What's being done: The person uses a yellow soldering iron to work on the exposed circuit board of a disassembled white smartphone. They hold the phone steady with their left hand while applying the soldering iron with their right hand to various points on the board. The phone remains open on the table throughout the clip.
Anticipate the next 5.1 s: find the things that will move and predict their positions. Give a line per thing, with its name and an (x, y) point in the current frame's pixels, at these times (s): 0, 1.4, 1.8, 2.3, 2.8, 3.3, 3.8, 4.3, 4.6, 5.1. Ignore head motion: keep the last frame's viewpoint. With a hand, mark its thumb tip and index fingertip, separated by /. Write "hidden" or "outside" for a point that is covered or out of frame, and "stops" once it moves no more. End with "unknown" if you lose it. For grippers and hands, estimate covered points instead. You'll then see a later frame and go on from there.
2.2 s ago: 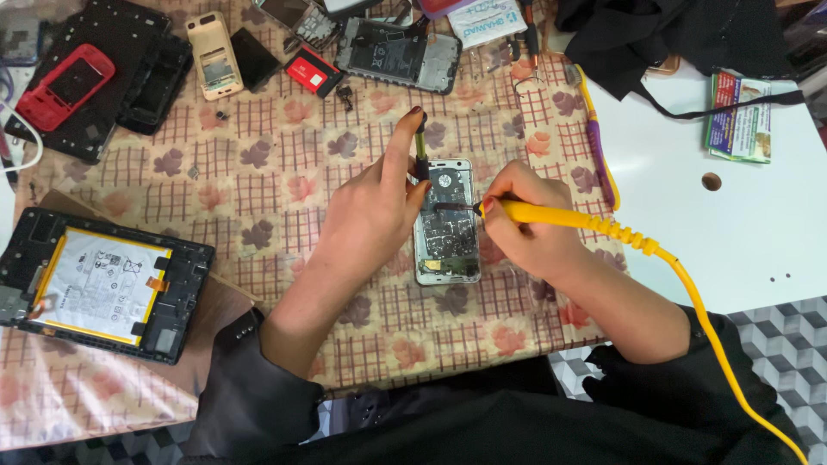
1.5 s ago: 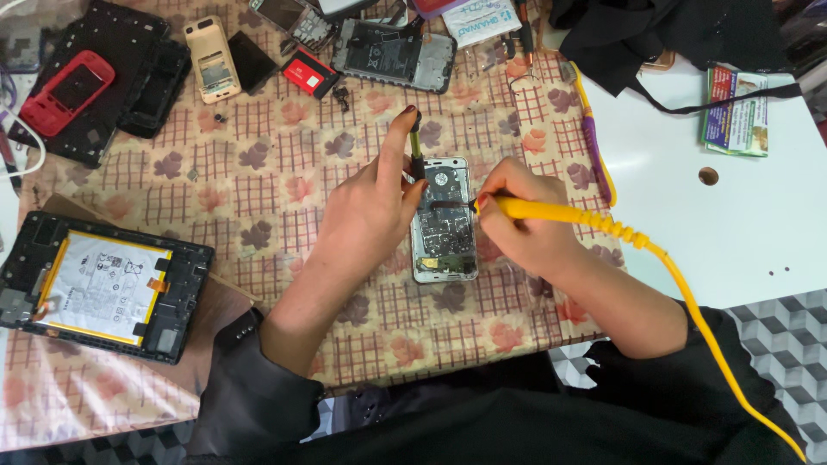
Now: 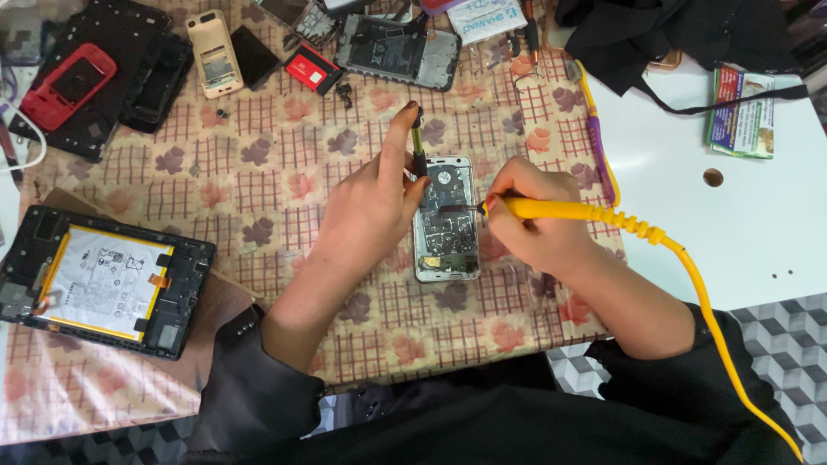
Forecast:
yellow soldering iron: (556, 209) (554, 209) (550, 220) (547, 227) (557, 201) (543, 233) (541, 240) stops
right hand: (493, 200)/(501, 204) (492, 208)/(500, 211) (489, 213)/(497, 214) (487, 217)/(495, 220) (496, 196)/(500, 201) (480, 217)/(490, 214) (483, 225)/(492, 221) stops

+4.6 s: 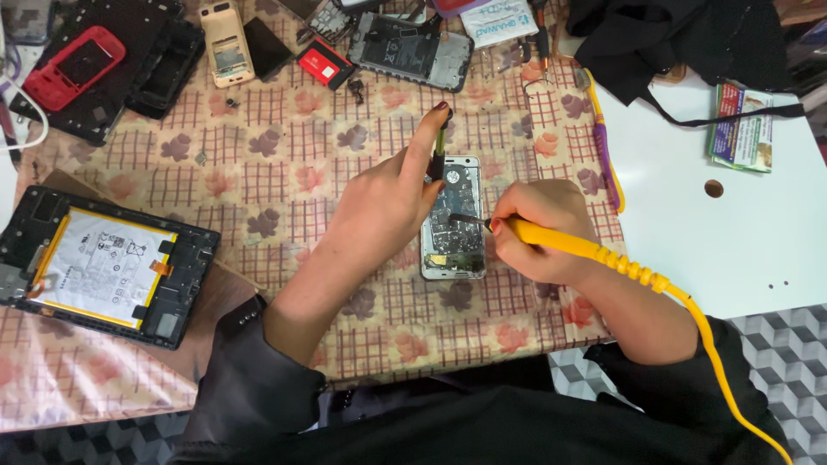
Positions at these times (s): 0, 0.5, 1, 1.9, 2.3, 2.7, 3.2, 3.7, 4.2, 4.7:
yellow soldering iron: (560, 240) (561, 242) (562, 244) (565, 242) (567, 236) (572, 230) (567, 233) (562, 249) (578, 216) (575, 221)
right hand: (495, 226)/(506, 223) (497, 225)/(508, 224) (498, 227)/(508, 229) (503, 228)/(510, 228) (502, 223)/(511, 226) (504, 220)/(513, 222) (502, 223)/(510, 225) (499, 232)/(506, 233) (511, 211)/(517, 217) (507, 213)/(516, 220)

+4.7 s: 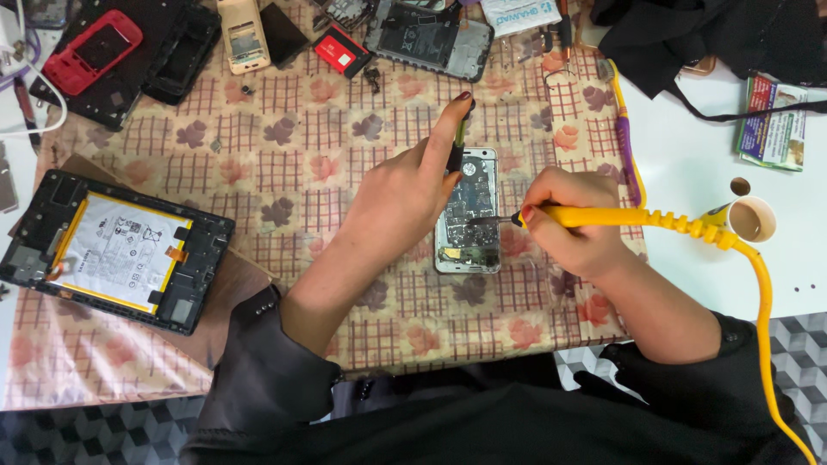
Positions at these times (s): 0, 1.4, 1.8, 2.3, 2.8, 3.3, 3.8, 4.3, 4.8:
yellow soldering iron: (596, 217) (593, 225) (606, 207) (597, 227) (598, 221) (592, 227) (595, 224) (596, 196) (594, 206)

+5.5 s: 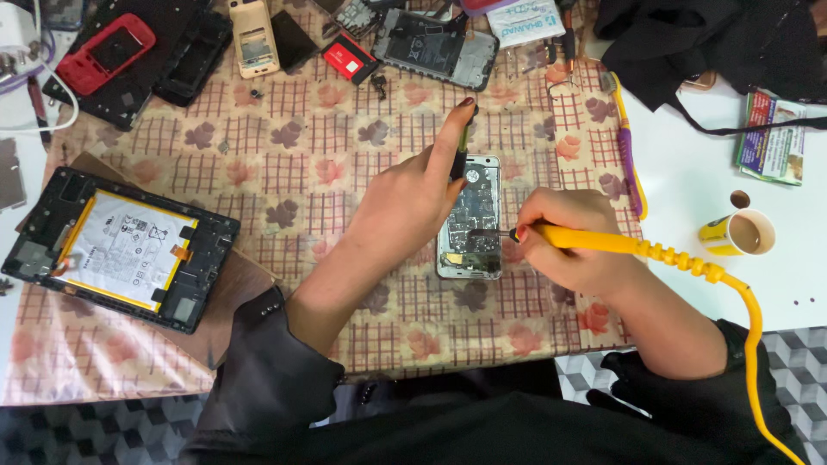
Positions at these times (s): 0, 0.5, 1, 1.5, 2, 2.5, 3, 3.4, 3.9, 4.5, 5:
yellow soldering iron: (592, 242) (596, 229) (586, 261) (585, 262) (593, 244) (599, 224) (596, 230) (596, 236) (601, 225) (603, 222) (599, 241)
right hand: (526, 233)/(532, 233) (529, 221)/(534, 224) (521, 240)/(528, 239) (521, 243)/(527, 243) (525, 230)/(534, 234) (530, 218)/(539, 225) (529, 224)/(536, 229) (529, 230)/(536, 232) (533, 218)/(542, 226) (536, 215)/(544, 222) (532, 228)/(537, 231)

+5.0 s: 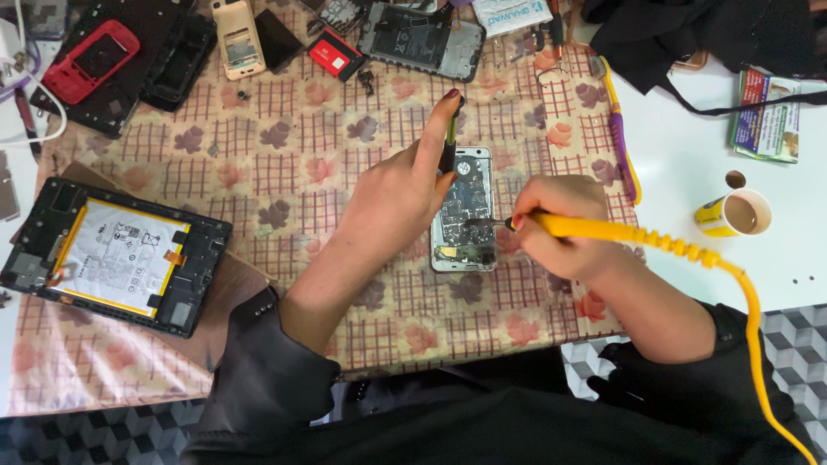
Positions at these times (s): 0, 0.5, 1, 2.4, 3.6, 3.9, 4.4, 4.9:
yellow soldering iron: (589, 229) (589, 218) (589, 220) (624, 179) (593, 216) (598, 209) (595, 212) (588, 232)
right hand: (522, 218)/(527, 221) (521, 209)/(531, 216) (520, 211)/(530, 217) (555, 179)/(559, 187) (525, 210)/(534, 219) (527, 205)/(536, 213) (526, 208)/(535, 217) (522, 223)/(530, 225)

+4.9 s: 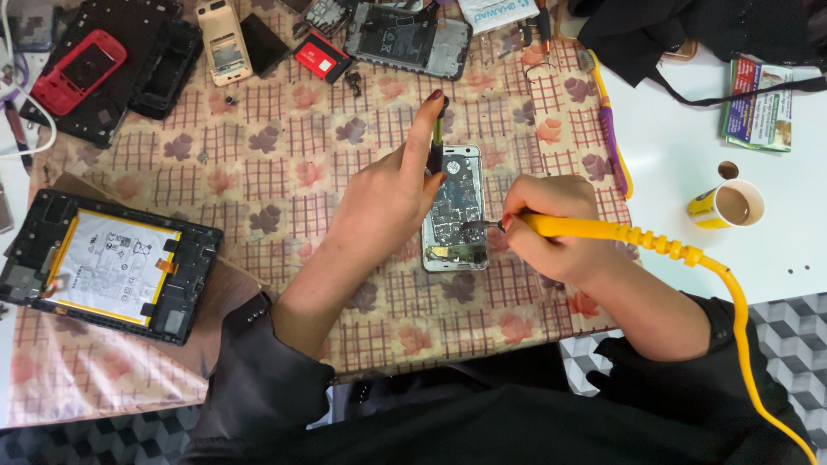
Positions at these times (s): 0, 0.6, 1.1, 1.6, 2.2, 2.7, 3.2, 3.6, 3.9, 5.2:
yellow soldering iron: (579, 229) (591, 196) (591, 201) (588, 211) (578, 235) (586, 216) (579, 232) (580, 276) (574, 270) (581, 211)
right hand: (512, 221)/(520, 223) (522, 199)/(528, 206) (520, 203)/(529, 211) (517, 209)/(525, 216) (509, 225)/(518, 227) (515, 211)/(523, 216) (509, 224)/(516, 227) (512, 255)/(519, 250) (510, 251)/(519, 247) (498, 202)/(522, 218)

